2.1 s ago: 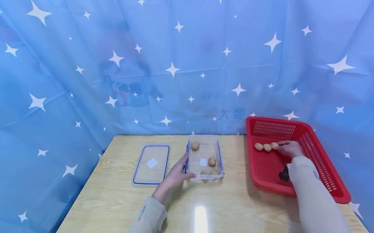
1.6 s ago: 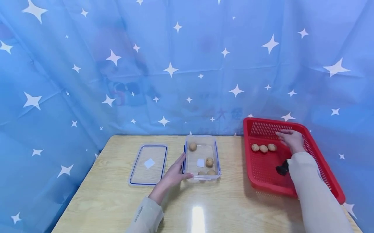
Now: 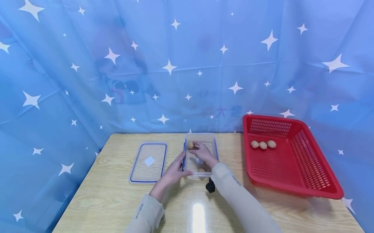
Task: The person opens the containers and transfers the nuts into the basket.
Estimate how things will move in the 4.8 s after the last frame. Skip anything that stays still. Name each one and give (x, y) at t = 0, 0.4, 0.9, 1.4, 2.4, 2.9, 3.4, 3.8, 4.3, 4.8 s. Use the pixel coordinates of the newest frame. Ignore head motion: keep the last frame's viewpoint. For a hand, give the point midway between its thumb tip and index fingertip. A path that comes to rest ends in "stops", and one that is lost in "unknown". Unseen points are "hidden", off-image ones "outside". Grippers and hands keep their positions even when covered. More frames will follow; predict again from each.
light brown walnut: (191, 145) (190, 149) (195, 135) (228, 118) (279, 146) (275, 148) stops
light brown walnut: (210, 159) (210, 159) (210, 159) (210, 159) (210, 159) (210, 159) (210, 159) (210, 159) (201, 161) (190, 163)
right hand: (196, 146) (195, 149) (200, 135) (233, 118) (283, 144) (282, 141) (254, 117) (220, 133) (198, 151) (194, 163)

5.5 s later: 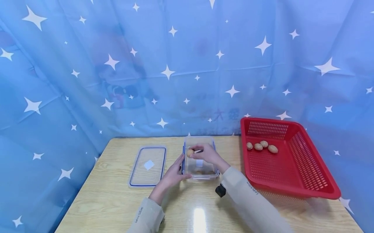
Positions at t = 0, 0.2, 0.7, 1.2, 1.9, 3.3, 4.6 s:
light brown walnut: (190, 153) (196, 141) (225, 119) (254, 118) (275, 142) (271, 145) (271, 145)
right hand: (194, 152) (200, 141) (230, 119) (259, 115) (280, 140) (283, 131) (246, 121)

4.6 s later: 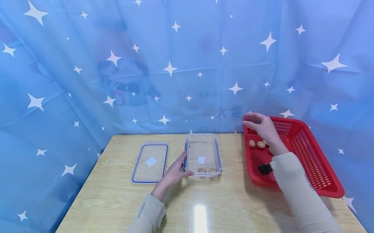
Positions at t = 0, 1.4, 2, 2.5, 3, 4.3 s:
light brown walnut: (202, 171) (202, 171) (197, 170) (193, 157) (216, 122) (255, 138)
right hand: (249, 119) (198, 167) (200, 170) (198, 154) (222, 121) (260, 137)

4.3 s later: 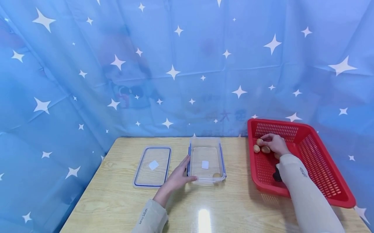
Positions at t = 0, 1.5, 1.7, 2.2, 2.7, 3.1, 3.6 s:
light brown walnut: (217, 176) (217, 176) (217, 176) (217, 176) (200, 174) (200, 154) hidden
right hand: (265, 141) (216, 143) (209, 151) (203, 171) (201, 175) (203, 152) unknown

